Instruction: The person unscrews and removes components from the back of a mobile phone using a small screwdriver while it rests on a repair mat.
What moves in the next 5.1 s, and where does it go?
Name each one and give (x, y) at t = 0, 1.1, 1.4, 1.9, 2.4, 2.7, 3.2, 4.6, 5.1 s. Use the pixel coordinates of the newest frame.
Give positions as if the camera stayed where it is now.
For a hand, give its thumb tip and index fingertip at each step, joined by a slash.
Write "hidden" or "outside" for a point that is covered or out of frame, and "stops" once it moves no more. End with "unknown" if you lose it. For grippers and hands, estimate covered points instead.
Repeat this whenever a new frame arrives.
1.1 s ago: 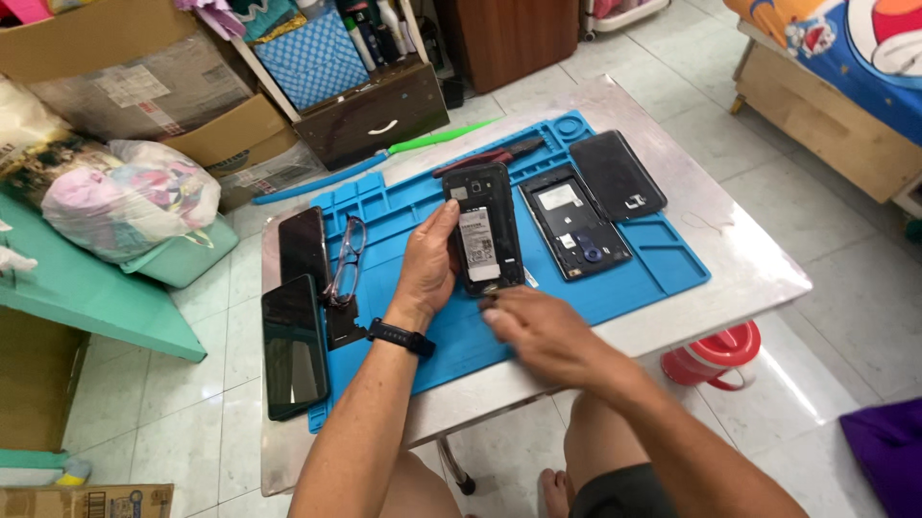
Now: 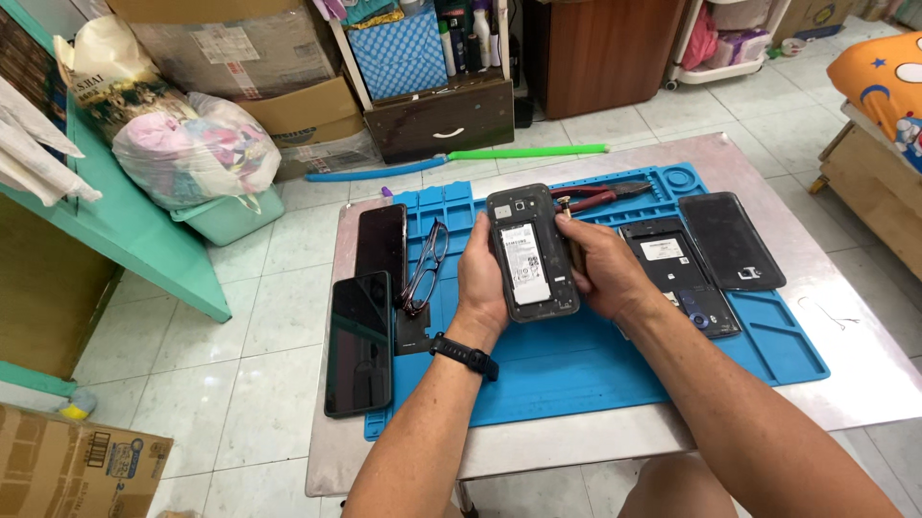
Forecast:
small gold screwdriver: (571, 230) (569, 224) (571, 224) (568, 225) (573, 218) (565, 221) (588, 215) stops
left hand: (486, 214)/(515, 210) (535, 234)/(514, 208) (534, 237)/(518, 210) (530, 240)/(521, 220) (490, 213)/(515, 201) (484, 205)/(521, 183) (468, 203)/(509, 180) stops
right hand: (557, 217)/(547, 241) (555, 226)/(544, 240) (553, 226)/(542, 238) (550, 226)/(543, 240) (554, 218)/(547, 227) (549, 222)/(540, 239) (604, 188)/(577, 207) (588, 193)/(568, 205) (591, 191)/(569, 205)

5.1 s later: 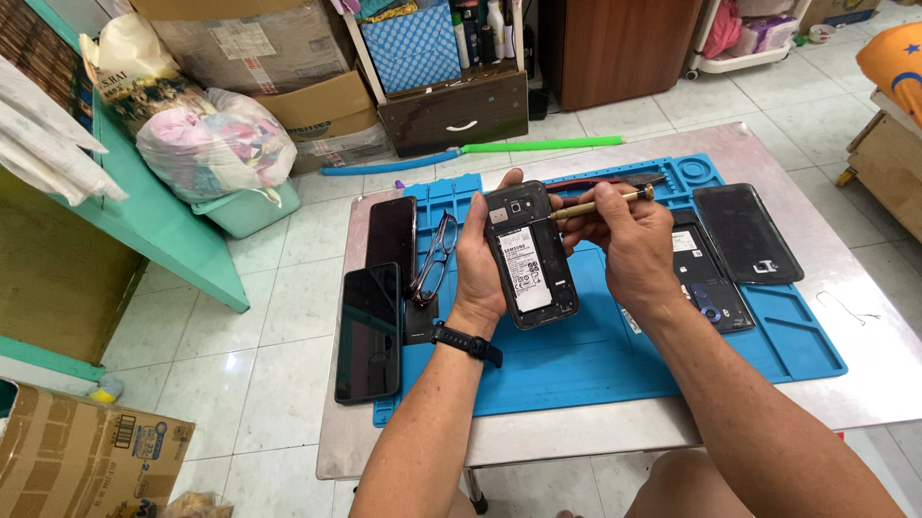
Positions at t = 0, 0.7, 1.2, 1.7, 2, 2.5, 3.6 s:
small gold screwdriver: (596, 204) (622, 193) (627, 194) (593, 196) (589, 199) (589, 198) (593, 232)
right hand: (600, 183)/(578, 197) (682, 160)/(636, 181) (666, 164)/(629, 181) (598, 184)/(583, 186) (589, 187)/(576, 187) (588, 186)/(574, 188) (589, 193)/(581, 229)

